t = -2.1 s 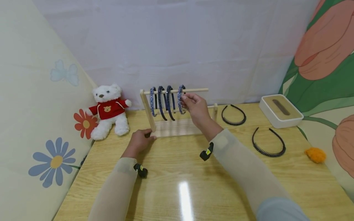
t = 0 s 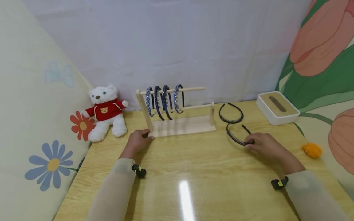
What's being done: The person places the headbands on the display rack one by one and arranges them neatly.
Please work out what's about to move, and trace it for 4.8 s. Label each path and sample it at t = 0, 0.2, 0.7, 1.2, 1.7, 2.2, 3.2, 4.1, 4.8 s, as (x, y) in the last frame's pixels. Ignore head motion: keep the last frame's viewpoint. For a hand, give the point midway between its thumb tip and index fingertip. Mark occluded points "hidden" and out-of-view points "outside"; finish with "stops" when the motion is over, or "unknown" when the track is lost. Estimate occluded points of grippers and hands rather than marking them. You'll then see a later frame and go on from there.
dark toothed headband: (239, 136) (233, 126) (239, 110) (230, 84) (209, 92) (194, 98) (190, 99) stops
right hand: (233, 143) (225, 130) (230, 105) (223, 79) (200, 85) (184, 92) (180, 91) (181, 92) (207, 101)

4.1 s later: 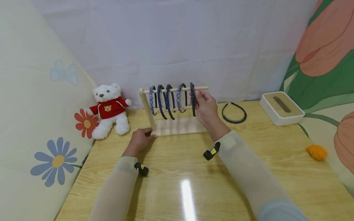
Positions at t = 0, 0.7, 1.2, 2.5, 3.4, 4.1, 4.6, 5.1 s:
black toothed headband: (235, 114) (235, 114) (235, 114) (243, 103) (216, 91) (204, 97) stops
right hand: (183, 91) (210, 100) (233, 115) (238, 97) (209, 85) (195, 93) stops

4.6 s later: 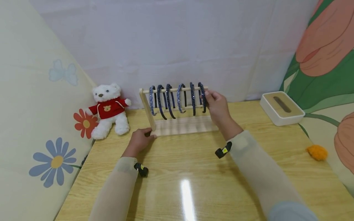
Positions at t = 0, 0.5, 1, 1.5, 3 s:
left hand: (144, 131) (144, 131) (144, 131) (144, 131) (119, 115)
right hand: (192, 92) (193, 93) (193, 94) (198, 94) (228, 109)

